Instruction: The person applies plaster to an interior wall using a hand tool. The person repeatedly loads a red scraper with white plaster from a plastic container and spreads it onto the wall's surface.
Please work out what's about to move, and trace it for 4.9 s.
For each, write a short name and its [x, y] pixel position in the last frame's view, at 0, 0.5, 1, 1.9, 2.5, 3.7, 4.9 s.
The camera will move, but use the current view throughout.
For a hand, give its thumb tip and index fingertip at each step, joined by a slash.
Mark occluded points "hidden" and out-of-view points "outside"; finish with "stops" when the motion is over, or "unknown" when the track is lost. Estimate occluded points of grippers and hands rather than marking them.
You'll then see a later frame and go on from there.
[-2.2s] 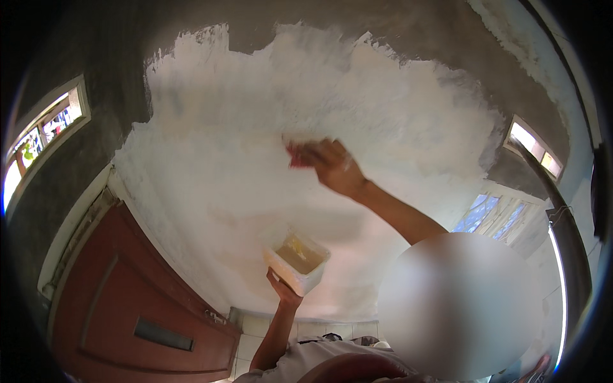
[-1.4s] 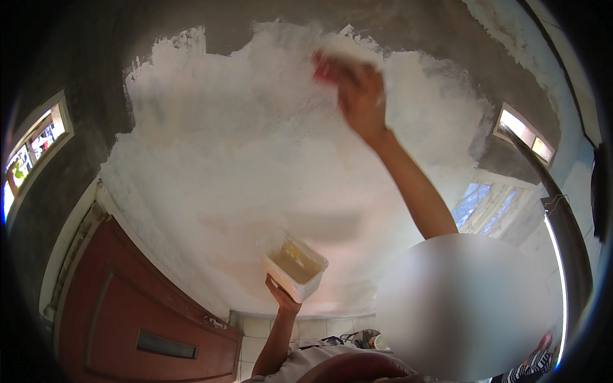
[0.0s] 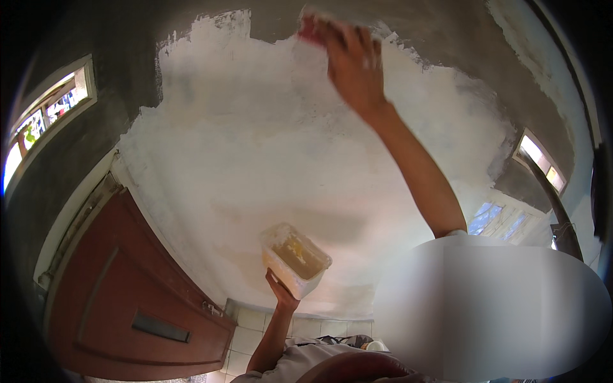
red plastic scraper: [316, 30] [278, 174] [319, 173] [315, 280] [310, 279] [335, 276] [361, 268]
plastic plaster container: [296, 259] [286, 264] [300, 265] [295, 285] [295, 286] [312, 287] [319, 292]
left hand: [268, 269]/[285, 257] [257, 271]/[274, 257] [269, 271]/[287, 260] [274, 285]/[295, 275] [275, 287]/[294, 281] [291, 285]/[304, 273] [292, 289]/[305, 280]
right hand: [336, 59]/[318, 38] [298, 175]/[283, 163] [331, 180]/[322, 165] [320, 286]/[321, 279] [317, 287]/[317, 280] [344, 276]/[345, 272] [365, 268]/[350, 267]

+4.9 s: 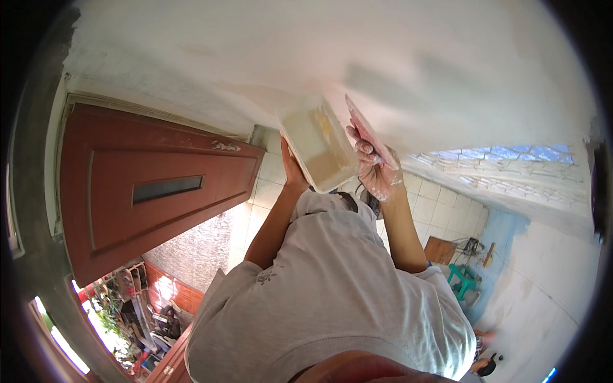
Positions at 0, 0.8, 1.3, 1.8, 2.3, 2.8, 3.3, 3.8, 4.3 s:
red plastic scraper: [370, 131] [307, 118] [214, 14] hidden hidden outside outside hidden hidden
plastic plaster container: [318, 144] [282, 136] [246, 75] [242, 32] [243, 43] [242, 50] [242, 54] stops
left hand: [282, 138]/[304, 125] [250, 149]/[274, 128] [213, 101]/[236, 72] [205, 67]/[225, 40] [208, 76]/[227, 47] [209, 83]/[229, 52] [208, 85]/[229, 55] [209, 85]/[232, 56] [207, 86]/[227, 59]
right hand: [375, 134]/[354, 125] [326, 113]/[311, 96] [232, 5]/outside unknown

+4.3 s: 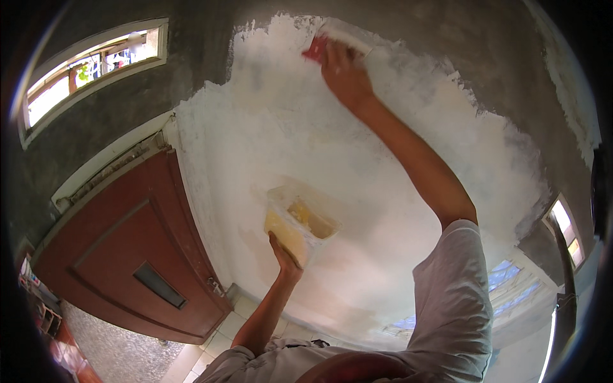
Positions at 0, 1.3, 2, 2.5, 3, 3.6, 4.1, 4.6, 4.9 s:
red plastic scraper: [328, 45] [300, 150] [335, 276] [314, 293] [312, 302] [321, 304] [332, 299] [332, 304] [335, 309]
plastic plaster container: [299, 223] [292, 229] [283, 287] [292, 307] [300, 313] [305, 317] [306, 311] [321, 309] [310, 310]
left hand: [271, 230]/[286, 219] [263, 240]/[280, 226] [263, 278]/[284, 274] [267, 295]/[293, 290] [265, 299]/[294, 291] [273, 301]/[300, 294] [296, 302]/[310, 294] [289, 294]/[318, 291] [288, 298]/[314, 298]
right hand: [334, 66]/[330, 49] [318, 164]/[308, 148] [349, 276]/[354, 280] [322, 301]/[325, 295] [319, 313]/[322, 295] [329, 311]/[331, 301] [341, 309]/[342, 301] [339, 309]/[340, 299] [346, 311]/[348, 305]

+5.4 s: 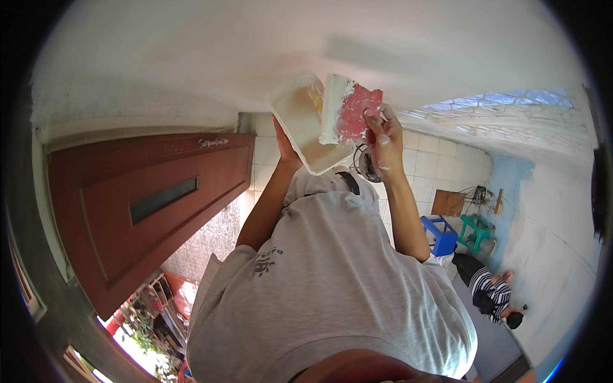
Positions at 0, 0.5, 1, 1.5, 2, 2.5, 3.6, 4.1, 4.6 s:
red plastic scraper: [350, 112] [345, 114] [366, 116] [385, 116] [553, 62] hidden hidden hidden hidden
plastic plaster container: [306, 124] [331, 109] [328, 111] [338, 115] [378, 82] [390, 79] [338, 59] [328, 60] [306, 63]
left hand: [271, 120]/[300, 105] [288, 101]/[320, 90] [290, 97]/[323, 88] [305, 94]/[344, 96] [339, 71]/[378, 80] [340, 70]/[383, 73] [284, 64]/[332, 54] [269, 67]/[316, 52] [252, 75]/[294, 55]
right hand: [368, 111]/[366, 108] [353, 130]/[356, 123] [381, 122]/[379, 119] [401, 134]/[399, 113] [567, 104]/[565, 78] unknown

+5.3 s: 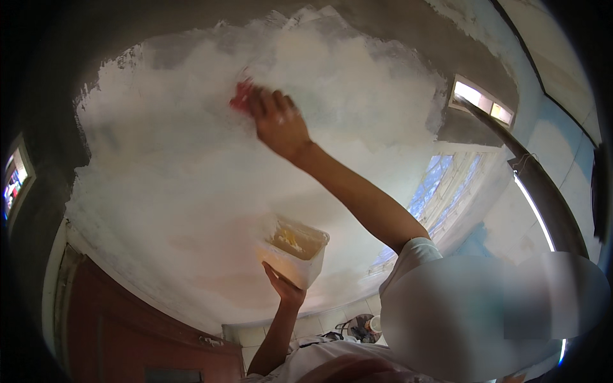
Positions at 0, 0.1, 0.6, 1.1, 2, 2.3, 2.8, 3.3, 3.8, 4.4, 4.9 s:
red plastic scraper: [244, 96] [243, 118] [242, 125] [303, 19] [222, 156] [331, 20] [224, 159] [298, 102] [297, 93] [301, 73] [310, 10]
plastic plaster container: [294, 251] [293, 249] [290, 251] [276, 252] [275, 252] [256, 263] [273, 253] [288, 255] [289, 248] [275, 249] [268, 249]
left hand: [263, 264]/[281, 248] [263, 262]/[282, 247] [260, 264]/[280, 251] [249, 269]/[265, 251] [245, 267]/[261, 249] [230, 281]/[241, 258] [248, 269]/[263, 252] [256, 265]/[274, 251] [262, 258]/[278, 245] [249, 260]/[265, 244] [240, 263]/[253, 245]
right hand: [265, 112]/[257, 92] [268, 130]/[255, 116] [261, 133]/[253, 115] [316, 41]/[304, 22] [242, 163]/[227, 150] [341, 46]/[331, 20] [250, 165]/[233, 154] [322, 119]/[315, 98] [319, 110]/[312, 88] [318, 90]/[314, 70] [317, 33]/[302, 17]

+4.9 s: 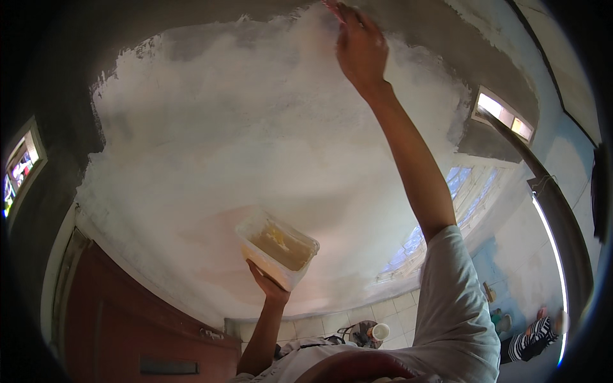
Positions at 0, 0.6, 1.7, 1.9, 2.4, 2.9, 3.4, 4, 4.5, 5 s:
red plastic scraper: [334, 10] [293, 224] [287, 287] [288, 291] [297, 290] [311, 277] [314, 270] [315, 272] [320, 232] [325, 58]
plastic plaster container: [278, 250] [268, 277] [290, 303] [291, 305] [287, 305] [276, 306] [278, 304] [283, 304] [288, 275] [297, 231]
left hand: [248, 261]/[264, 244] [233, 287]/[247, 272] [259, 302]/[275, 287] [261, 305]/[276, 291] [259, 305]/[267, 290] [257, 309]/[270, 295] [259, 309]/[272, 295] [263, 309]/[272, 294] [263, 290]/[275, 274] [278, 255]/[289, 236]
right hand: [342, 33]/[327, 16] [303, 217]/[301, 216] [296, 293]/[295, 277] [303, 298]/[294, 281] [306, 288]/[301, 279] [319, 269]/[316, 268] [326, 261]/[318, 258] [328, 263]/[319, 262] [332, 231]/[325, 224] [337, 62]/[337, 61]

